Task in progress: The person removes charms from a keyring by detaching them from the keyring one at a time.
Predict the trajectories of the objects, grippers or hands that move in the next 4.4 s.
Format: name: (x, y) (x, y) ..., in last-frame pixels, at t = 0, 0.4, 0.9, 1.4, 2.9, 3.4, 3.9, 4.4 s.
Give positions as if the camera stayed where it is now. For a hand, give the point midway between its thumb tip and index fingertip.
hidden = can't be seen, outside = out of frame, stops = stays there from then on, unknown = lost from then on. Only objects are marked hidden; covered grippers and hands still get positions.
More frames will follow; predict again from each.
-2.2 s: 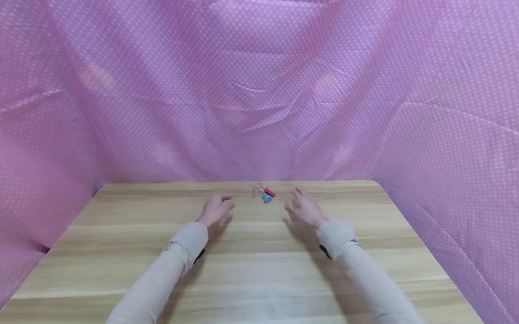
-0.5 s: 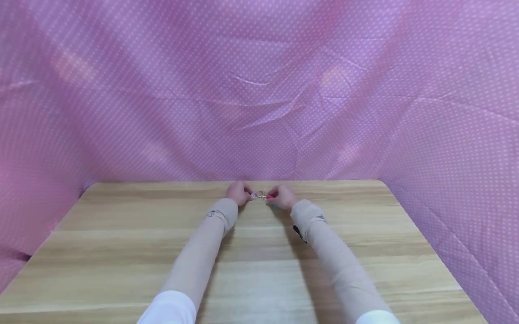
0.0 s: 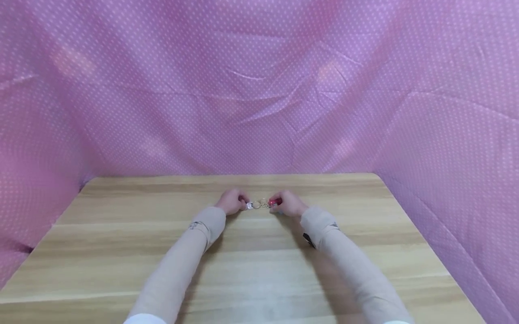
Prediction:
gold keyring with blue charm and key: (258, 205) (259, 214) (261, 217) (263, 218) (264, 212) (264, 213) (268, 214) (272, 216)
red charm: (274, 202) (275, 211) (274, 212) hidden hidden hidden (288, 206) (287, 204)
left hand: (244, 205) (245, 213) (256, 217) (256, 218) (262, 199) (261, 198) (265, 201) (265, 199)
right hand: (266, 207) (265, 216) (265, 218) (264, 217) (267, 204) (270, 207) (272, 204) (270, 202)

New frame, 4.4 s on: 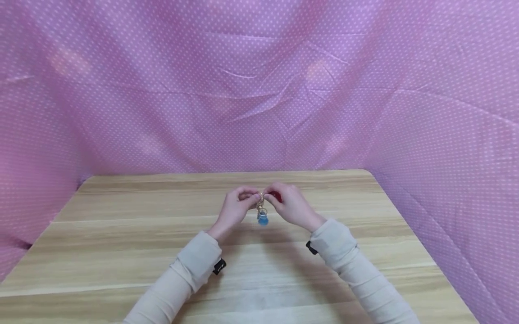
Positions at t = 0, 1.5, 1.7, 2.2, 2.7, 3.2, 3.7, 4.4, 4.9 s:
gold keyring with blue charm and key: (262, 209) (249, 213) (247, 212) (249, 213) (254, 208) stops
red charm: (276, 196) (265, 211) stops
right hand: (260, 195) (250, 204) (249, 204) (250, 205) (253, 199) stops

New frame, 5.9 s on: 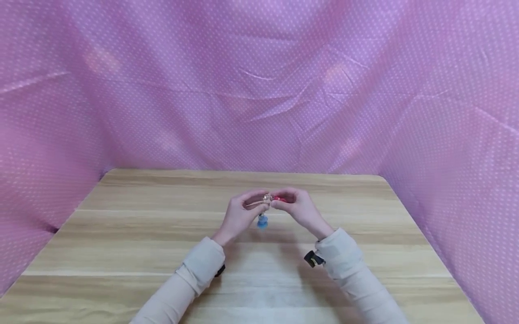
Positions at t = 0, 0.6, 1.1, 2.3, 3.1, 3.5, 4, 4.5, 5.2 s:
gold keyring with blue charm and key: (264, 210) (269, 212) (265, 208) (250, 196) (263, 206) (265, 207) (267, 208) (259, 204) (254, 203)
red charm: (277, 198) (280, 196) (276, 198) (281, 219) (277, 196) (274, 196) (275, 198) (282, 202) (293, 200)
left hand: (265, 198) (269, 202) (265, 196) (245, 184) (261, 191) (264, 192) (267, 196) (258, 190) (255, 191)
right hand: (266, 199) (268, 197) (267, 198) (264, 217) (267, 198) (264, 197) (263, 199) (270, 202) (286, 203)

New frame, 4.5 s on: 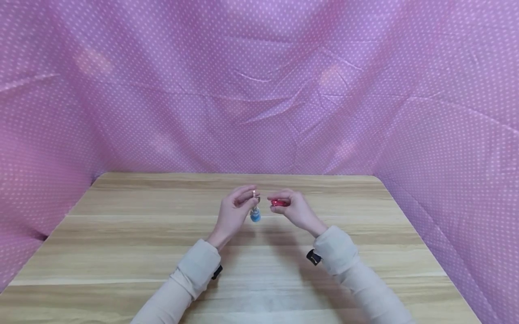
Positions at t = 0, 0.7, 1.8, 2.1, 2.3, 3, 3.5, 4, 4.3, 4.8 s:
gold keyring with blue charm and key: (255, 206) (250, 205) (253, 209) (254, 209) (254, 210) (257, 211) (260, 213) (261, 213) stops
red charm: (278, 203) (289, 201) (292, 204) (292, 204) (292, 205) hidden hidden hidden hidden hidden
left hand: (254, 192) (251, 193) (253, 196) (253, 196) (254, 197) (257, 199) (259, 201) (260, 201) stops
right hand: (266, 203) (282, 204) (285, 206) (286, 203) (286, 198) (260, 197) (256, 203) (259, 203) stops

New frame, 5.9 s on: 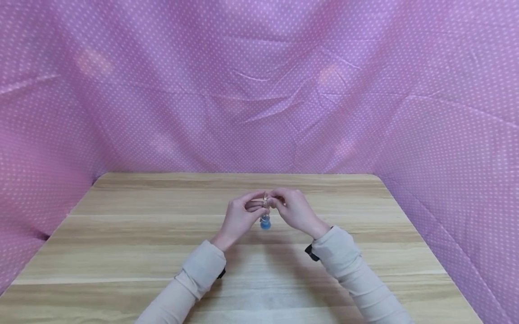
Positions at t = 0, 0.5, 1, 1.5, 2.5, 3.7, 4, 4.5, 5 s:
gold keyring with blue charm and key: (265, 212) (263, 211) (260, 208) (263, 210) (263, 209) (256, 203) (254, 208) stops
small metal ring charm: hidden hidden hidden (265, 199) (265, 199) (276, 197) (292, 198) (294, 207) (295, 207)
left hand: (264, 201) (262, 199) (259, 197) (262, 198) (262, 197) (254, 192) (253, 196) (253, 200) (256, 200)
right hand: (264, 200) (261, 196) (259, 199) (261, 199) (261, 198) (273, 196) (288, 199) (291, 209) (291, 209)

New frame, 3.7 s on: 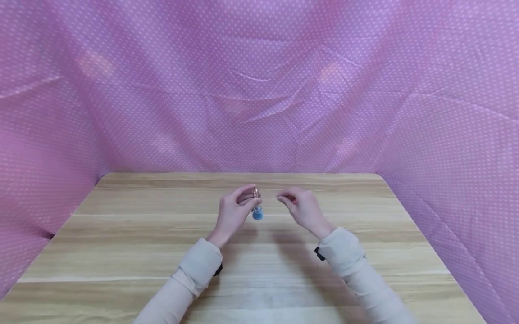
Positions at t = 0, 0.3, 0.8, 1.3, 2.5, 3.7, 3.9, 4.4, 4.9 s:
gold keyring with blue charm and key: (257, 204) (255, 209) (255, 211) (257, 212) (257, 209) (263, 215) (267, 212) (267, 216) (271, 219)
small metal ring charm: (277, 198) (294, 198) (296, 207) (297, 208) hidden hidden hidden hidden hidden
left hand: (255, 194) (255, 197) (255, 202) (257, 202) (257, 197) (257, 199) (257, 199) (260, 201) (264, 208)
right hand: (274, 197) (290, 199) (293, 209) (293, 209) (254, 208) (260, 213) (264, 209) stops

